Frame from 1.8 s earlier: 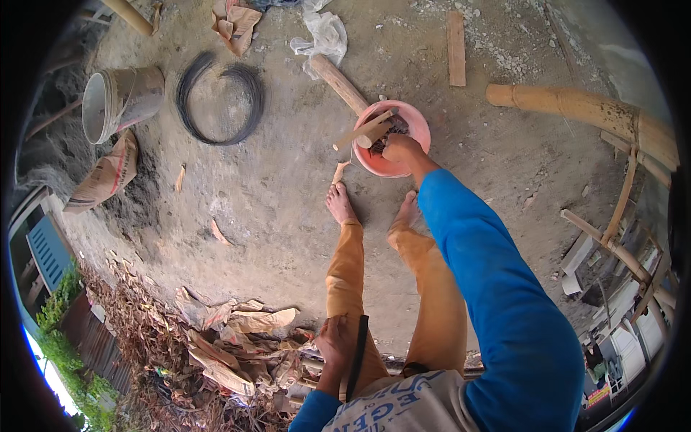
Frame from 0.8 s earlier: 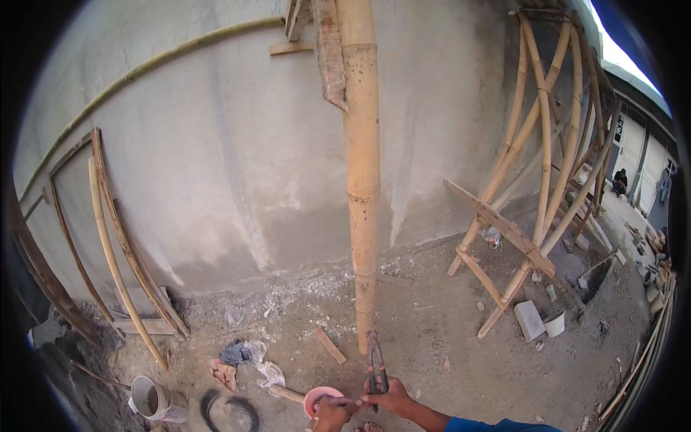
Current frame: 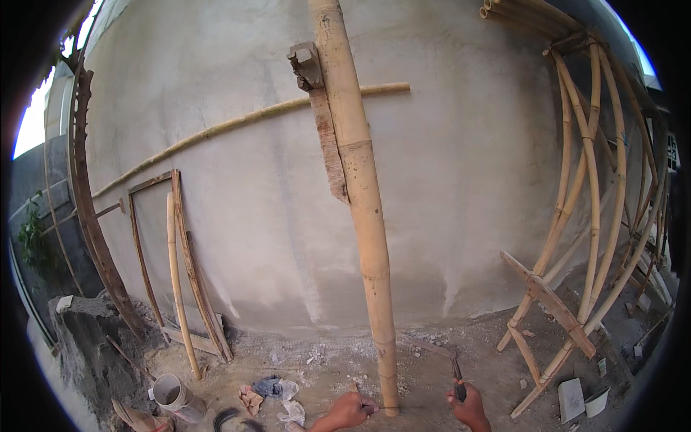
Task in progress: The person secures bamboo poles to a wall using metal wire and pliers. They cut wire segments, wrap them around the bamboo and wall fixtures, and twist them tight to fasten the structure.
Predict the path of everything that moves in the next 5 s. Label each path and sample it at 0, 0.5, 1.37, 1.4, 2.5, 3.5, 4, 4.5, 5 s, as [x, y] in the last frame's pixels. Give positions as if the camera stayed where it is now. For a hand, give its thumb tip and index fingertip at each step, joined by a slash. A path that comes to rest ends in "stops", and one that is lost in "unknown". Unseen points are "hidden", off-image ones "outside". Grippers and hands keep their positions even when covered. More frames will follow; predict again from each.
black pincer pliers with orange bands: [458, 375] [444, 345] [556, 168] [558, 156] [379, 37] [384, 46] [400, 60] [395, 48] [416, 45]
length of thin tie wire strands: [412, 407] [424, 372] [464, 155] [469, 139] [363, 50] [364, 57] [366, 61] [366, 58] [372, 54]
left hand: [375, 409]/[376, 407] [408, 375]/[407, 373] [371, 217]/[368, 191] [367, 210]/[362, 185] [293, 74]/[291, 69] [285, 85]/[291, 89] [289, 92]/[291, 88] [313, 98]/[322, 99] [302, 97]/[311, 96]
right hand: [445, 399]/[451, 391] [441, 371]/[445, 362] [538, 198]/[543, 197] [541, 185]/[545, 184] [379, 56]/[383, 55] [374, 59]/[375, 54] [387, 71]/[391, 66] [386, 59]/[389, 54] [401, 56]/[403, 51]

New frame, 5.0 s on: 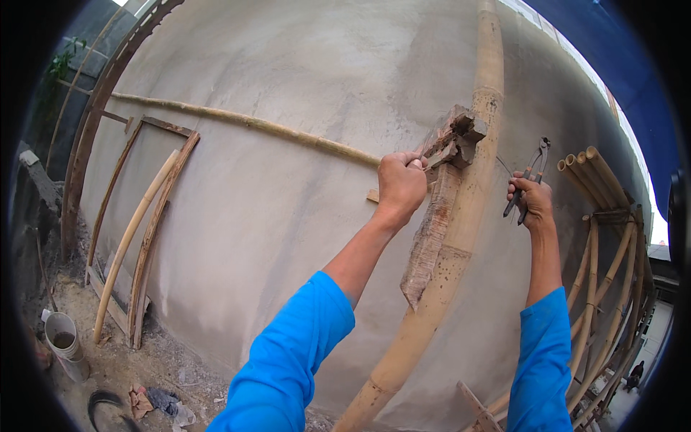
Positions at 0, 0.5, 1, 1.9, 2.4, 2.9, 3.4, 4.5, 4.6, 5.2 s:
black pincer pliers with orange bands: [531, 176] [529, 167] [518, 177] [510, 175] [514, 173] [510, 161] [507, 156] [504, 152] [508, 163] [506, 181]
length of thin tie wire strands: [502, 163] [496, 152] [499, 166] [433, 133] [498, 166] [497, 159] [477, 183] [475, 171] [474, 170] [475, 179]
left hand: [416, 159]/[424, 164] [386, 148]/[393, 151] [432, 160]/[435, 169] [456, 170]/[455, 178] [447, 169]/[450, 179] [448, 184]/[451, 197] [477, 174]/[473, 183] [473, 173]/[473, 178] [470, 171]/[468, 172] [466, 169]/[459, 173]
right hand: [514, 178]/[515, 174] [512, 172]/[514, 168] [502, 175]/[506, 175] [491, 174]/[498, 172] [494, 179]/[500, 173] [493, 166]/[499, 160] [491, 163]/[500, 154] [488, 168]/[496, 161] [485, 170]/[497, 166] [491, 186]/[493, 179]

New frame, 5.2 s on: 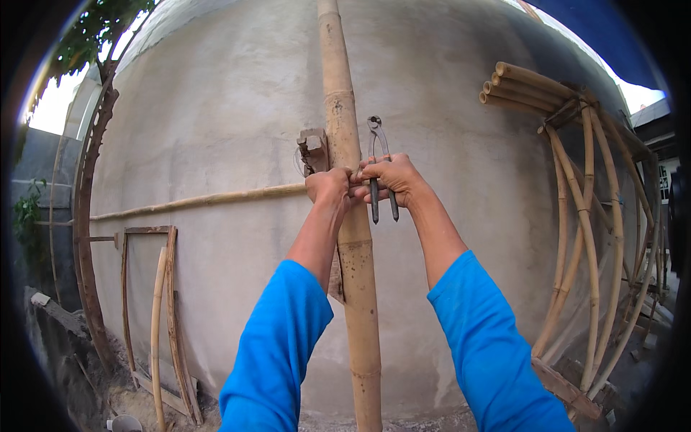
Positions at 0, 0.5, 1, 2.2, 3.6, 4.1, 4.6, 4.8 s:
black pincer pliers with orange bands: [379, 162] [378, 162] [383, 166] [380, 160] [382, 163] [430, 165] [438, 180] [434, 180]
left hand: [347, 170]/[347, 175] [349, 170]/[351, 175] [357, 165]/[359, 170] [356, 176]/[353, 181] [365, 167]/[377, 168] [373, 172]/[373, 166] [367, 167]/[373, 168] [365, 170]/[372, 171]
right hand: [364, 175]/[368, 167] [367, 176]/[368, 167] [374, 178]/[370, 167] [364, 165]/[369, 168] [379, 180]/[377, 177] [410, 163]/[418, 171] [424, 181]/[437, 189] [422, 185]/[432, 189]

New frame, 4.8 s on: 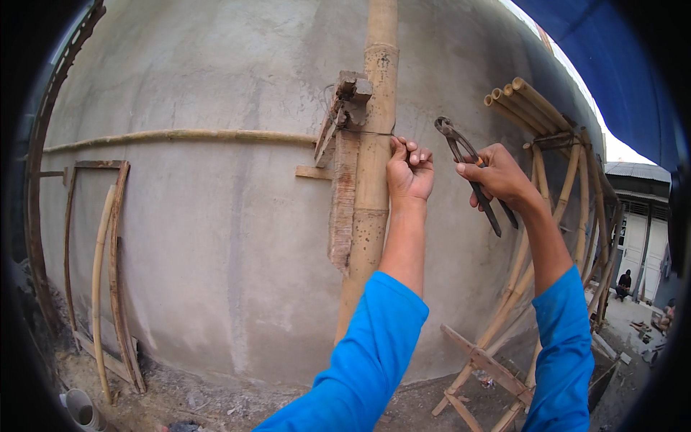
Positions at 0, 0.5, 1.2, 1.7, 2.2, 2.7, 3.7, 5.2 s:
black pincer pliers with orange bands: [472, 168] [461, 181] [446, 189] [434, 178] [432, 177] [427, 171] [429, 163] [437, 173]
left hand: [392, 135]/[401, 138] [436, 158]/[441, 167] [427, 164]/[429, 175] [414, 153]/[416, 164] [415, 156]/[414, 167] [418, 166]/[413, 166] [419, 154]/[410, 153] [422, 123]/[434, 147]
right hand: [461, 169]/[465, 175] [453, 187]/[460, 194] [470, 188]/[472, 193] [458, 169]/[464, 177] [460, 170]/[464, 176] [452, 163]/[454, 169] [444, 171]/[443, 170] [455, 214]/[459, 211]

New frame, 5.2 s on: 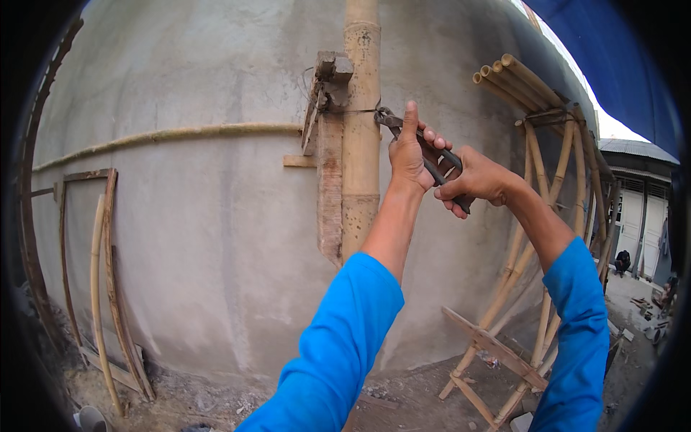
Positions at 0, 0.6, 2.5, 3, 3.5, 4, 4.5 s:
black pincer pliers with orange bands: [423, 151] [391, 145] [424, 150] [393, 139] [387, 136] [412, 148] [418, 122]
left hand: [404, 100]/[418, 125] [409, 137]/[397, 152] [392, 99]/[418, 121] [407, 130]/[404, 146] [406, 127]/[400, 150] [399, 106]/[422, 137] [373, 189]/[328, 143]
right hand: [446, 194]/[450, 191] [385, 206]/[395, 202] [449, 202]/[451, 192] [408, 205]/[413, 195] [396, 207]/[408, 206] [432, 208]/[428, 187] [478, 159]/[477, 149]

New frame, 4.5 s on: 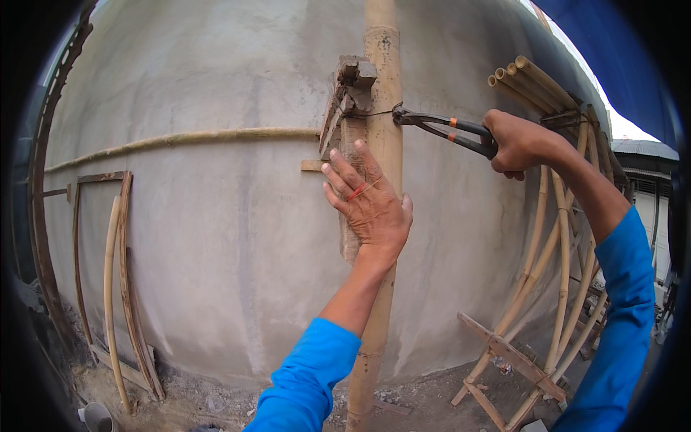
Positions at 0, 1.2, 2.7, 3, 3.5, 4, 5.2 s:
black pincer pliers with orange bands: [445, 127] [420, 162] [433, 153] [421, 153] [425, 138] [446, 122] [443, 142]
left hand: [400, 194]/[357, 147] [400, 193]/[347, 147] [420, 176]/[405, 170] [428, 154]/[433, 154] [433, 114]/[443, 138] [412, 94]/[451, 107] [440, 117]/[441, 146]
right hand: [504, 165]/[503, 155] [427, 202]/[432, 202] [459, 196]/[460, 188] [424, 196]/[427, 185] [456, 193]/[469, 173] [504, 162]/[504, 157] [490, 173]/[488, 169]

